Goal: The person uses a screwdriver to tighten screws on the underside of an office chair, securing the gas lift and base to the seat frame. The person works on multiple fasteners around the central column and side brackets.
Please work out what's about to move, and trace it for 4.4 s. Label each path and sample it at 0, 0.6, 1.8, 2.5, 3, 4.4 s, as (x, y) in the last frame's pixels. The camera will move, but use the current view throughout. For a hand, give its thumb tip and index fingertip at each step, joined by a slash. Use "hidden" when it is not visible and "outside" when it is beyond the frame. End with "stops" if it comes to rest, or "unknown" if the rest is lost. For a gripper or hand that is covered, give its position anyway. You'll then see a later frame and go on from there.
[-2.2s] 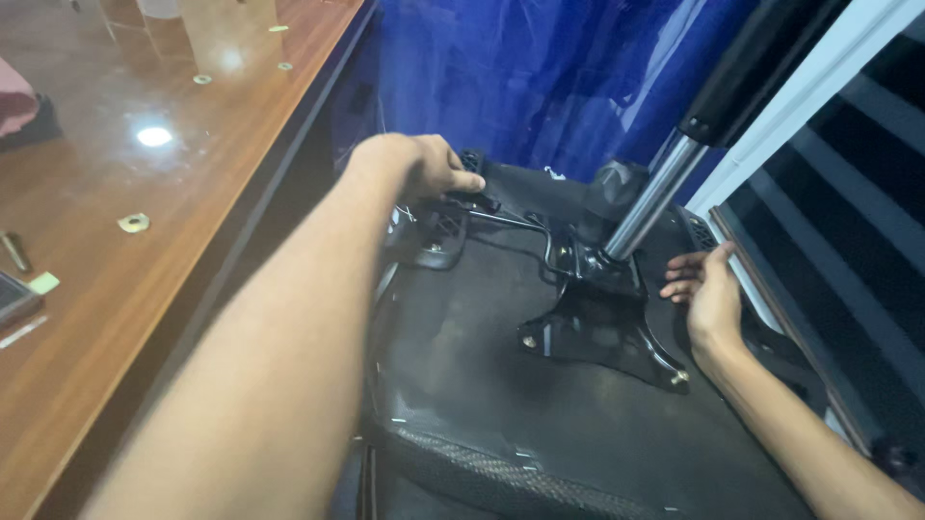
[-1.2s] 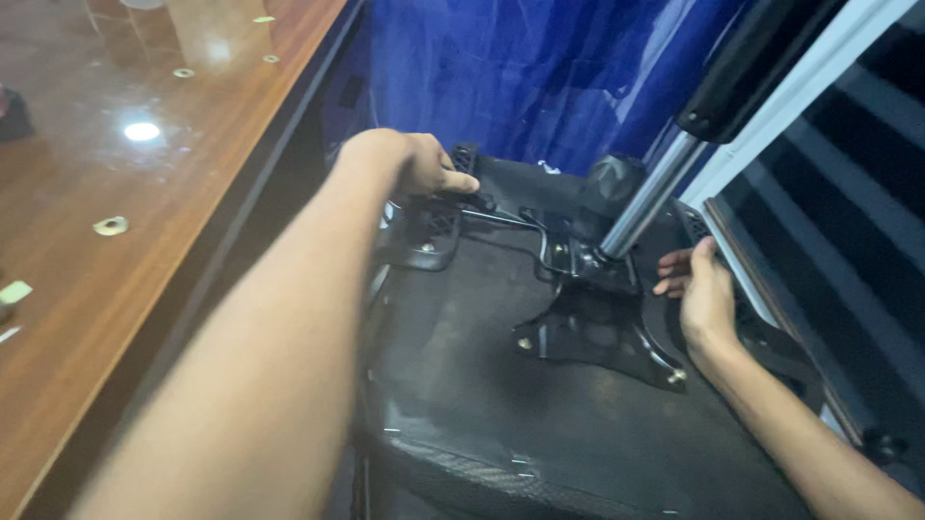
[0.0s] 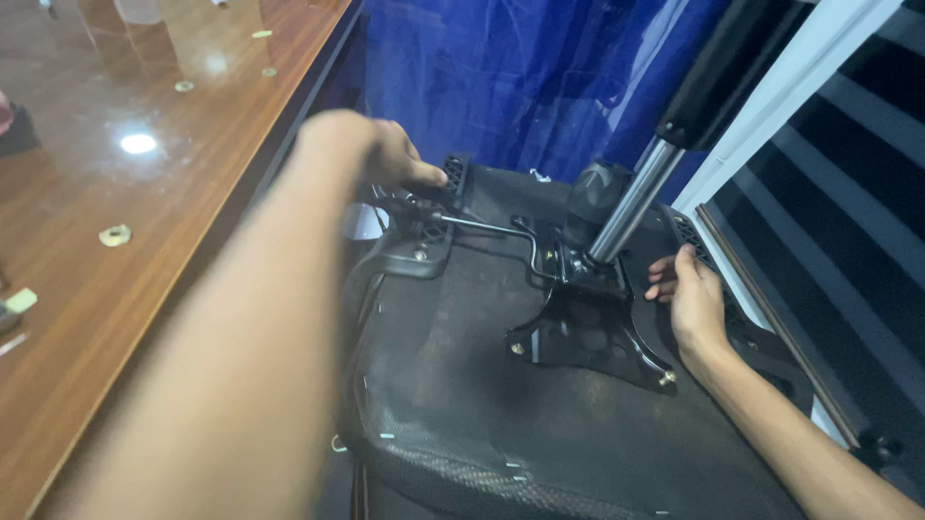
black-handled screwdriver: (412, 194) (505, 137) (582, 114) (567, 147) (559, 141) (566, 122)
left hand: (456, 193)/(422, 177) (519, 117)/(477, 92) (511, 199)/(516, 174) (489, 242)/(492, 230) (494, 244)/(486, 233) (512, 206)/(503, 189)
right hand: (690, 246)/(654, 274) (681, 230)/(665, 239) (565, 123)/(573, 121) (548, 155)/(554, 157) (542, 150)/(548, 156) (559, 116)/(583, 86)

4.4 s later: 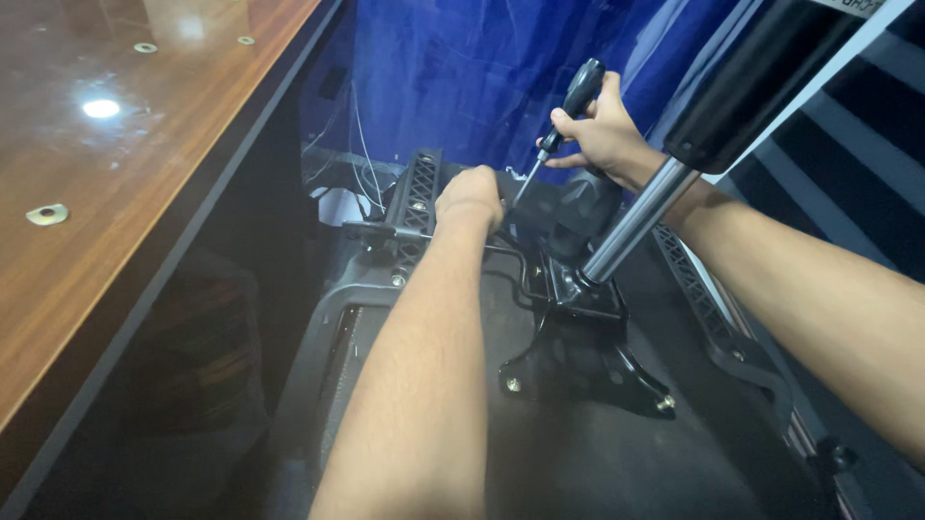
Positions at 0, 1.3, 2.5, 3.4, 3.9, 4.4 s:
black-handled screwdriver: (562, 120) (560, 117) (508, 108) (501, 116) (503, 117) (512, 112)
left hand: (499, 210)/(490, 190) (505, 224)/(489, 204) (522, 180)/(509, 172) (511, 169)/(500, 157) (503, 171)/(499, 156) (510, 169)/(511, 174)
right hand: (555, 113)/(581, 81) (552, 110)/(584, 53) (497, 127)/(501, 82) (491, 141)/(502, 93) (503, 130)/(485, 89) (500, 131)/(531, 103)

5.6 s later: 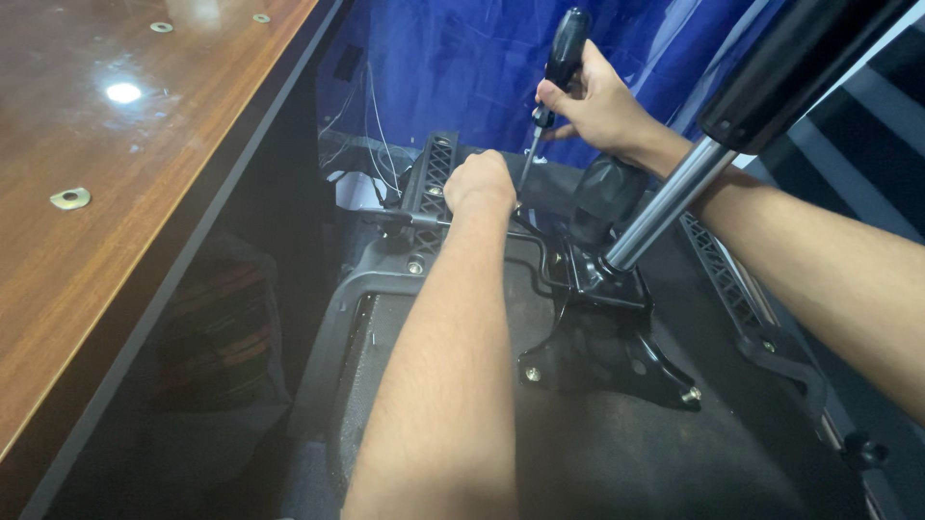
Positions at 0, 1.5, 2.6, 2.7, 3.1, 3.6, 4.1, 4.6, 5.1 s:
black-handled screwdriver: (554, 84) (524, 96) (521, 98) (523, 100) (528, 97) (530, 101) (543, 101) (536, 95) (540, 94)
left hand: (502, 193)/(494, 177) (531, 177)/(525, 167) (516, 189)/(531, 177) (515, 186)/(531, 176) (523, 185)/(534, 176) (524, 157)/(528, 150) (542, 155)/(528, 137) (530, 152)/(530, 148) (532, 150)/(526, 145)
right hand: (539, 87)/(548, 66) (525, 113)/(507, 57) (520, 111)/(501, 63) (517, 113)/(502, 73) (514, 119)/(513, 84) (510, 109)/(507, 89) (519, 117)/(539, 87) (539, 85)/(522, 42) (523, 98)/(533, 61)

